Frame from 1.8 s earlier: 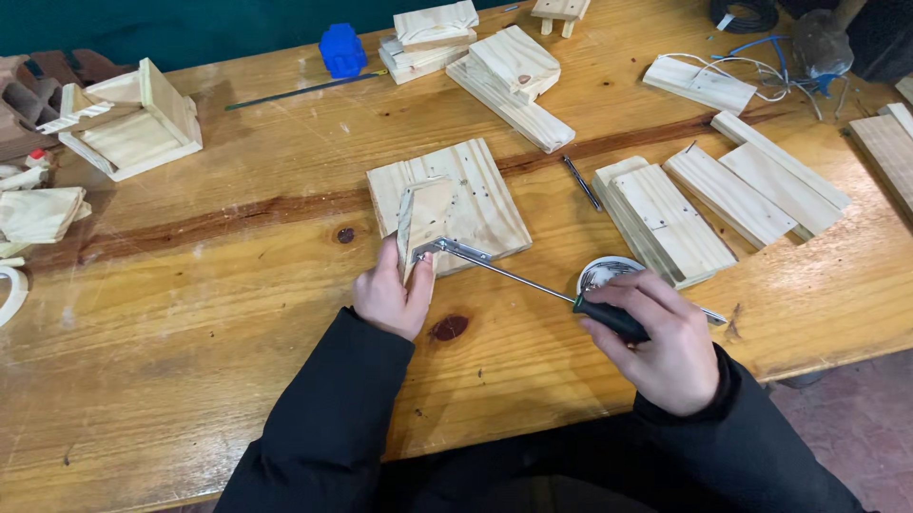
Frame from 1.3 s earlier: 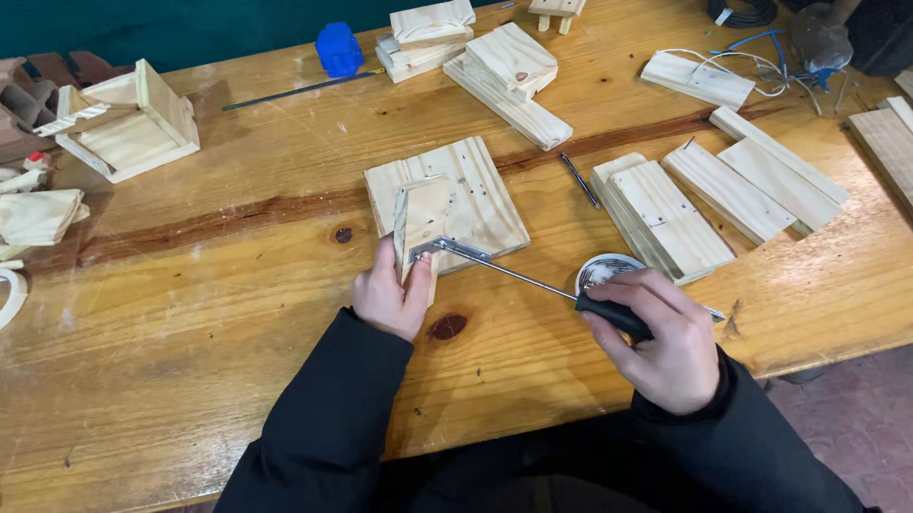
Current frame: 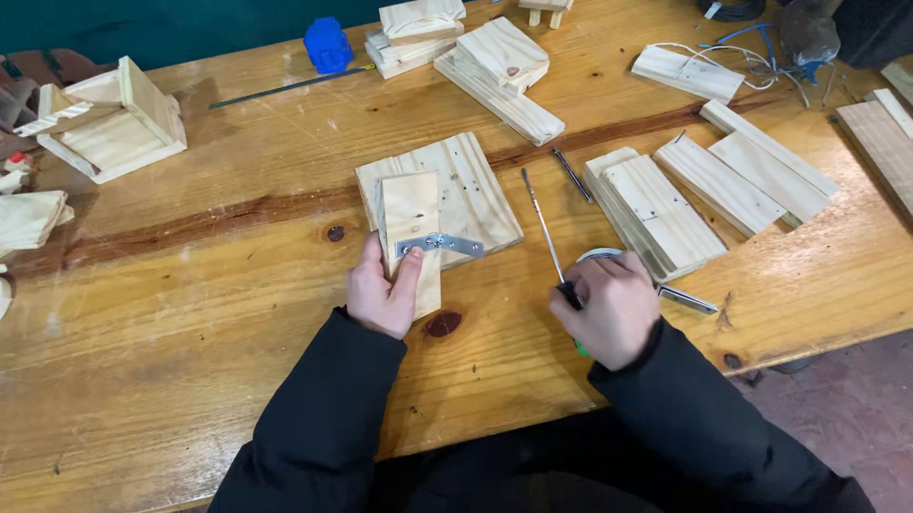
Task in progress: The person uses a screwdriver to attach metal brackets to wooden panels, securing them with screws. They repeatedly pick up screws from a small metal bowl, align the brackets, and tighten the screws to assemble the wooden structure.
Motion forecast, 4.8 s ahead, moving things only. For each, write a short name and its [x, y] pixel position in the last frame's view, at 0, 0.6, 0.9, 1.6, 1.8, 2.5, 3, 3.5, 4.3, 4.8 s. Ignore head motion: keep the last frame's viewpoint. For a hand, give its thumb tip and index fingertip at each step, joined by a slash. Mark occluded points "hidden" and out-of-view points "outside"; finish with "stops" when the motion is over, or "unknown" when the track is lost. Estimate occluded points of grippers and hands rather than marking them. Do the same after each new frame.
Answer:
screwdriver with black and green handle: [556, 266] [540, 253] [521, 217] [521, 217] [521, 217] [521, 217] [553, 259] [539, 313] [535, 304] [526, 294]
small wooden plank with screw holes: [411, 237] [423, 242] [438, 244] [436, 242] [435, 243] [436, 243] [433, 241] [419, 232] [416, 230] [410, 227]
metal L-shaped bracket: [439, 241] [450, 249] [464, 257] [460, 254] [462, 253] [463, 254] [461, 251] [451, 241] [437, 235] [431, 235]
small metal screw: [435, 239] [446, 247] [461, 257] [463, 257] [544, 255] hidden hidden hidden hidden hidden
small metal screw: [405, 249] [416, 256] [432, 265] [432, 264] [429, 263] [430, 264] [427, 263] [416, 256] stops
left hand: [416, 251]/[407, 242] [425, 259]/[418, 244] [437, 268]/[429, 250] [431, 267]/[426, 246] [437, 267]/[425, 242] [434, 266]/[427, 249] [434, 264]/[425, 248] [423, 256]/[415, 247] [416, 256]/[395, 229] [410, 257]/[390, 227]
right hand: [559, 291]/[568, 284] [545, 262]/[553, 248] [468, 276]/[480, 265] [481, 271]/[479, 275] [551, 259]/[552, 255] [548, 309]/[560, 287] [567, 292]/[576, 272] [578, 337]/[565, 312] [577, 317]/[565, 334] [572, 308]/[562, 301]

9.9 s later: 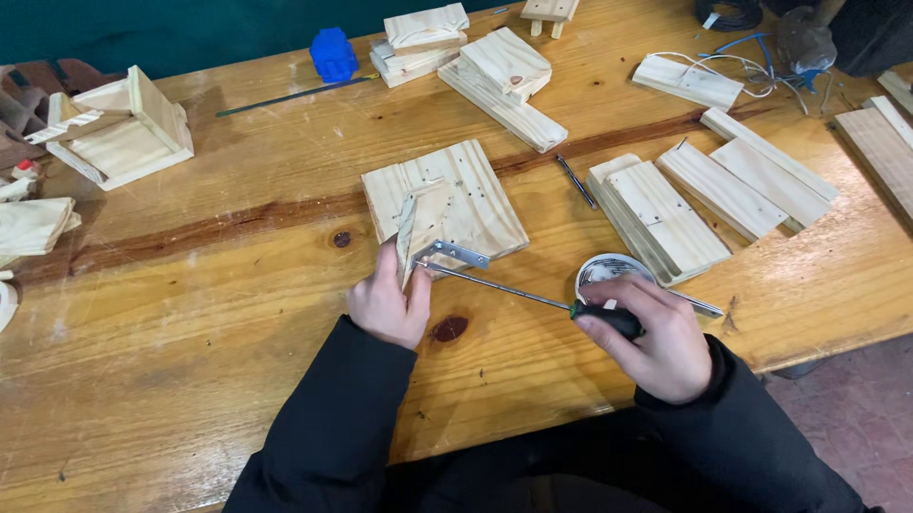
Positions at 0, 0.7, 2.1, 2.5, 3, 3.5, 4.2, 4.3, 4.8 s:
screwdriver with black and green handle: [544, 301] [563, 296] [530, 243] stops
small wooden plank with screw holes: [424, 234] [423, 236] [444, 245] stops
metal L-shaped bracket: [441, 245] [445, 247] [457, 259] [457, 259] [459, 259] [458, 262] [459, 261] [461, 262] [468, 268]
small metal screw: [422, 264] [422, 266] [439, 274] [443, 275] [443, 276] [444, 274] [447, 280] [448, 280] hidden
left hand: [420, 268]/[404, 236] [424, 261]/[406, 235] [439, 280]/[427, 246] stops
right hand: [580, 314]/[579, 295] [582, 317]/[579, 301] [444, 276]/[453, 276] [448, 280]/[450, 275] [449, 280]/[451, 279] [457, 275]/[455, 283] [453, 281]/[453, 282] [454, 281]/[456, 283] [456, 277]/[459, 290]

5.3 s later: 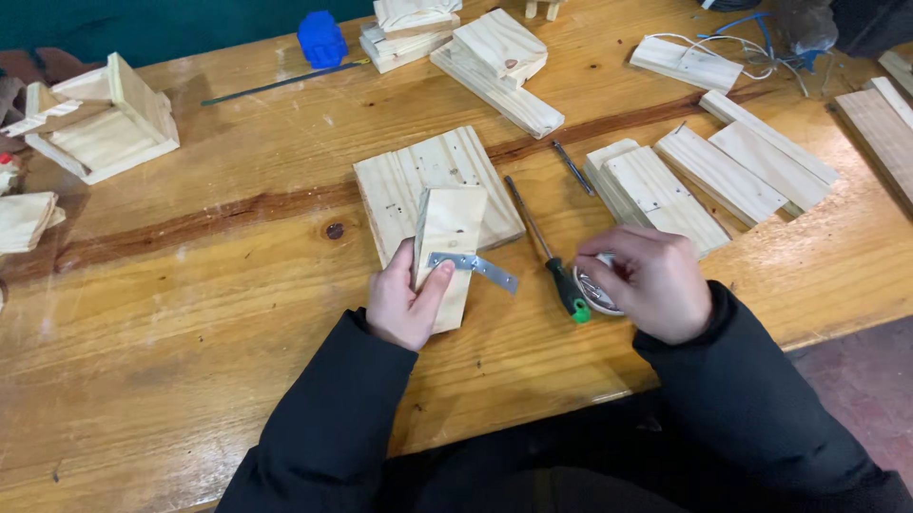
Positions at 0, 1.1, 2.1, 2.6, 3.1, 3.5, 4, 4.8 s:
small wooden plank with screw holes: [448, 255] [478, 322] [485, 312] [486, 306] [491, 285] [545, 302] [666, 187] [680, 199]
metal L-shaped bracket: [475, 264] [570, 272] [592, 295] [554, 315] [541, 320] [567, 323] stops
left hand: [450, 266]/[443, 248] [482, 314]/[475, 277] [479, 319]/[478, 277] [490, 358]/[478, 275] [480, 330]/[476, 249] [511, 323]/[526, 304] [531, 315]/[522, 313] [525, 355]/[487, 363]
right hand: [584, 258]/[581, 253] [592, 289]/[585, 280] [606, 301]/[606, 292] [573, 319]/[571, 321] [553, 333]/[556, 324] [584, 311]/[578, 273] [674, 248]/[740, 204] [601, 304]/[623, 275]

